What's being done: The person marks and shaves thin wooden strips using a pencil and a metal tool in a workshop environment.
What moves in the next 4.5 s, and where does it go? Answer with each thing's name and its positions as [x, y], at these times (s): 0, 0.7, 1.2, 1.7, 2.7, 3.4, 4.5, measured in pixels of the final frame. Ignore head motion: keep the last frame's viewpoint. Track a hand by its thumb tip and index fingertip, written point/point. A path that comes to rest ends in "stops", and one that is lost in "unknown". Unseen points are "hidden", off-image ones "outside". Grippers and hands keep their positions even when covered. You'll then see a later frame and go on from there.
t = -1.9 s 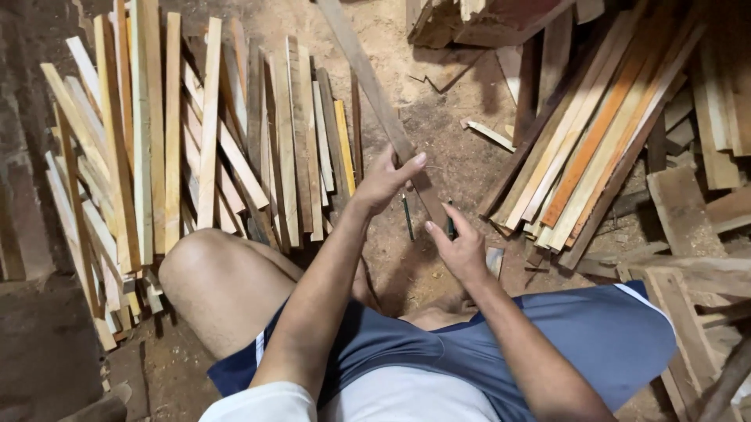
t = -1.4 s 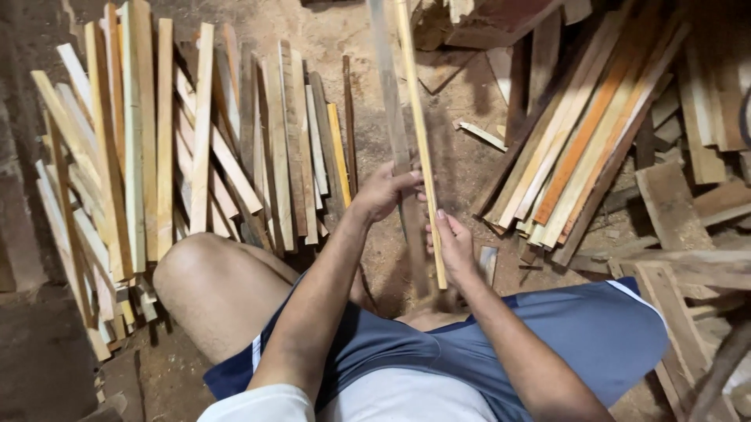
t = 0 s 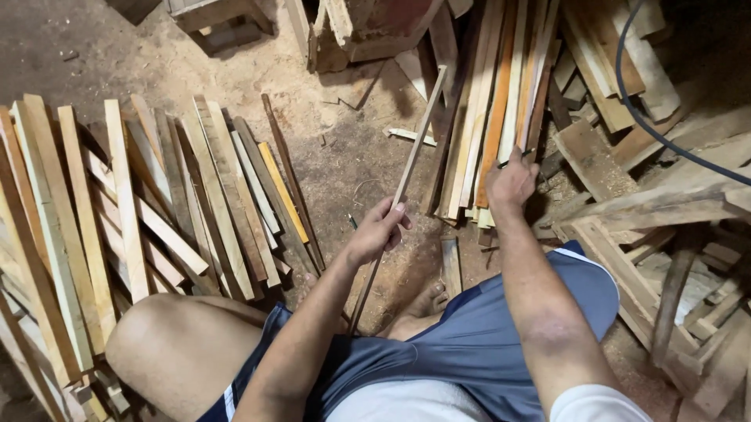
long flat metal ruler: [398, 197] [356, 167] [327, 189] [289, 191] [314, 143] [304, 135] [258, 159]
dark green pencil: [507, 163] [356, 262] [352, 253] [356, 253] [375, 221] [398, 216] [379, 230]
wide pale tan wooden strip: [221, 205] [221, 205] [221, 205] [211, 194] [262, 176] [231, 180] [216, 164]
left hand: [399, 204]/[406, 198] [349, 178]/[357, 179] [252, 225]/[238, 232] [254, 234]/[253, 238] [327, 200]/[326, 211] [316, 196]/[309, 182] [342, 218]/[332, 202]
right hand: [495, 165]/[513, 150] [341, 281]/[346, 260] [342, 284]/[346, 268] [340, 267]/[347, 242] [358, 225]/[366, 201] [384, 231]/[387, 199] [368, 241]/[366, 221]

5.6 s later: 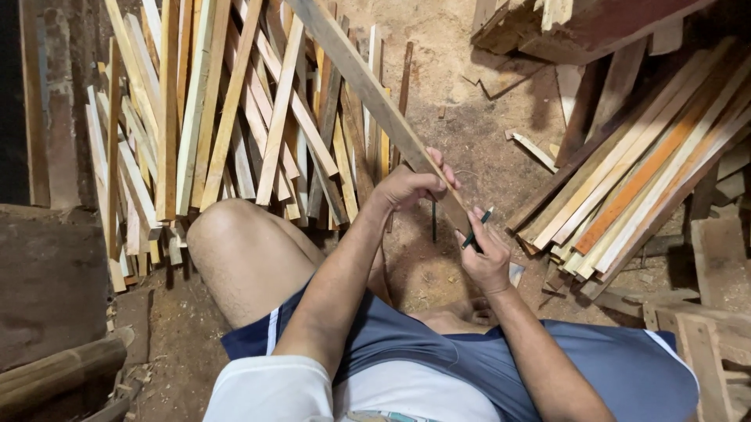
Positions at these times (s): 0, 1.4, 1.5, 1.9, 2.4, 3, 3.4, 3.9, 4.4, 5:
long flat metal ruler: [381, 108] [344, 101] [341, 100] [460, 165] [464, 168] [474, 171] [417, 116] [375, 111] [387, 110] [439, 147]
dark green pencil: [478, 227] [515, 218] [522, 222] [526, 144] [517, 133] [548, 97] [495, 182] [493, 207] [474, 215] [466, 213]
wide pale tan wooden strip: [385, 103] [370, 88] [364, 89] [488, 159] [492, 165] [505, 169] [437, 111] [398, 101] [404, 105] [421, 146]
left hand: [445, 185]/[439, 162] [424, 156]/[411, 130] [417, 153]/[403, 126] [489, 256]/[494, 239] [490, 257]/[495, 242] [488, 257]/[496, 242] [468, 205]/[472, 192] [446, 179]/[437, 152] [444, 153]/[429, 142] [413, 141]/[425, 155]
right hand: [459, 232]/[469, 215] [502, 210]/[497, 207] [512, 219]/[509, 215] [523, 130]/[511, 118] [505, 112]/[490, 108] [539, 89]/[529, 70] [480, 168]/[470, 166] [484, 199]/[475, 195] [446, 214]/[461, 190] [447, 212]/[462, 200]

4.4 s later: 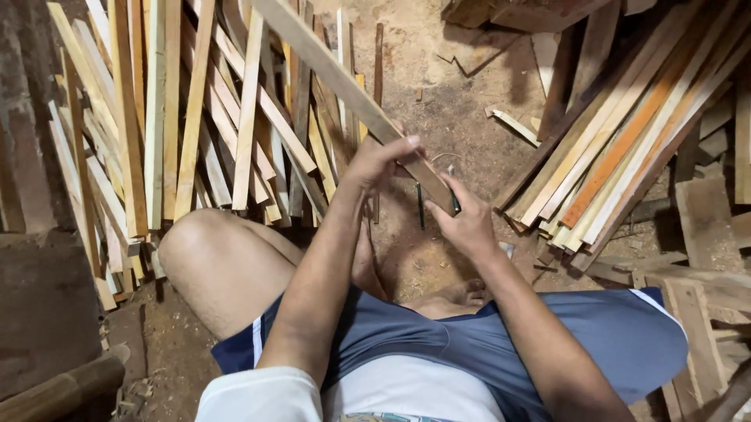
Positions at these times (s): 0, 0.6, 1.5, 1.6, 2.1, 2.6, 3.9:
long flat metal ruler: [358, 100] [418, 132] [403, 132] stops
dark green pencil: [454, 199] [450, 197] [634, 163] [633, 166] [653, 160] [390, 184] [368, 182]
wide pale tan wooden strip: [361, 96] [389, 135] [745, 80] [750, 79] [597, 170] stops
pale wooden strip with orange edge: [249, 103] [249, 103] [249, 103] [249, 103] [249, 103] [249, 103] [318, 98]
left hand: [417, 140]/[401, 130] [386, 130]/[402, 143] [488, 215]/[484, 205] [480, 212]/[478, 202] [468, 193]/[465, 187] [326, 151]/[327, 154] [335, 128]/[336, 127]
right hand: [427, 201]/[438, 176] [431, 198]/[444, 184] [615, 152]/[641, 150] [620, 154]/[647, 152] [619, 152]/[663, 146] [377, 190]/[382, 167] [353, 185]/[354, 168]

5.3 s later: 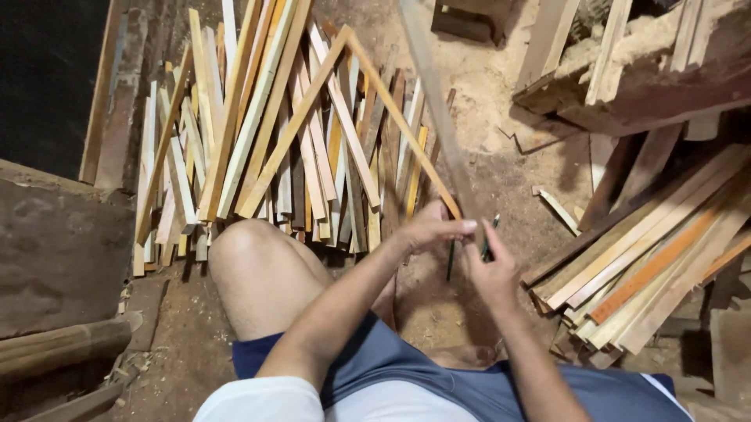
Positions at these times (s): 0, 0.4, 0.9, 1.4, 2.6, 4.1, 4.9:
long flat metal ruler: [444, 123] [406, 139] [401, 143] [402, 130] [391, 125] [477, 185] [431, 136]
dark green pencil: [489, 238] [480, 251] [483, 255] [496, 250] [507, 249] [531, 197] [506, 229]
pale wooden strip with orange edge: [402, 123] [414, 133] [410, 136] [411, 125] [400, 117] [492, 181] [444, 131]
left hand: [485, 226]/[474, 210] [470, 239]/[467, 212] [464, 229]/[461, 202] [465, 227]/[464, 201] [453, 199]/[450, 170] [497, 289]/[505, 277] [484, 244]/[490, 213]
right hand: [461, 242]/[477, 220] [460, 254]/[471, 236] [463, 256]/[475, 240] [476, 249]/[495, 230] [502, 239]/[492, 236] [528, 179]/[512, 173] [501, 216]/[489, 213]

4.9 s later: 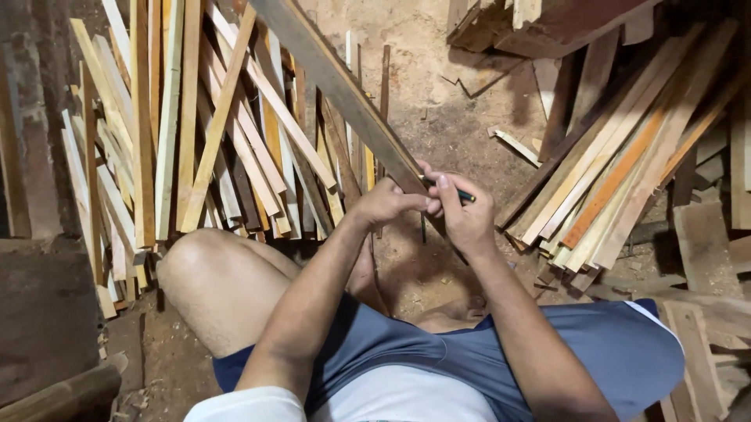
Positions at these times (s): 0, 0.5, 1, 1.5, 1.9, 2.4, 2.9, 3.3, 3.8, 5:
long flat metal ruler: [358, 111] [312, 110] [455, 133] [416, 152] [418, 156] [418, 156] [418, 156] [418, 156] [418, 156] [358, 95]
dark green pencil: [452, 190] [491, 198] [468, 211] [449, 220] [436, 238] [536, 221] [624, 199] [587, 173] [452, 222] [395, 192]
pale wooden strip with orange edge: [366, 104] [318, 102] [383, 140] [402, 147] [466, 112] [719, 128] [710, 123] [578, 207] stops
golden yellow wooden strip: [221, 115] [221, 115] [221, 115] [221, 115] [221, 115] [221, 115] [221, 115] [221, 115] [221, 115] [293, 114]
left hand: [433, 209]/[433, 177] [393, 163]/[380, 136] [418, 170]/[410, 160] [428, 189]/[421, 178] [450, 198]/[447, 177] [506, 246]/[510, 212] [468, 239]/[474, 215] [446, 199]/[446, 184] [330, 166]/[317, 163] [306, 108]/[308, 109]
right hand: [444, 178]/[433, 177] [470, 195]/[475, 183] [445, 208]/[461, 193] [434, 217]/[441, 210] [426, 230]/[427, 223] [527, 205]/[527, 208] [615, 190]/[625, 197] [585, 162]/[583, 154] [426, 231]/[444, 209] [379, 192]/[386, 174]

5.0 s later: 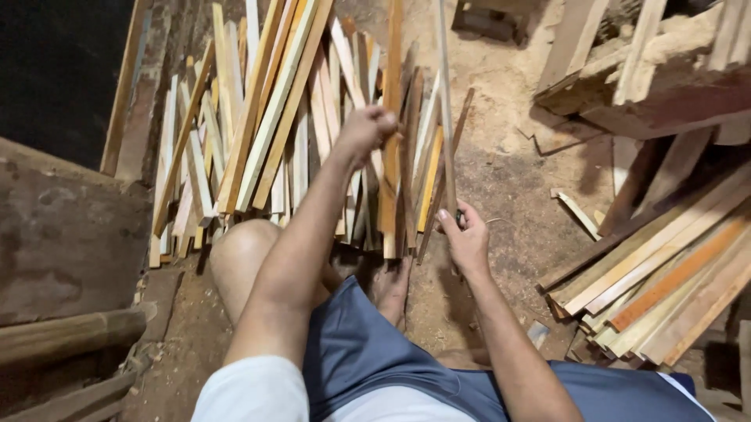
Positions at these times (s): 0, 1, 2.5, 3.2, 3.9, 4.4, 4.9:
long flat metal ruler: [446, 117] [482, 135] [427, 136] [417, 143] [440, 138] [408, 128] [438, 146]
dark green pencil: [460, 218] [510, 250] [500, 253] [500, 258] [514, 225] [518, 232] [552, 224]
golden yellow wooden strip: [392, 123] [416, 131] [422, 140] [427, 139] [456, 132] [429, 123] [457, 142]
left hand: [398, 120]/[398, 121] [465, 217]/[468, 203] [484, 235]/[484, 212] [476, 227]/[474, 201] [485, 248]/[496, 217] [488, 224]/[488, 195] [495, 241]/[496, 214]
right hand: [445, 214]/[455, 199] [483, 247]/[504, 225] [474, 257]/[488, 240] [477, 262]/[491, 248] [504, 210]/[494, 203] [508, 221]/[500, 216] [553, 217]/[548, 202]

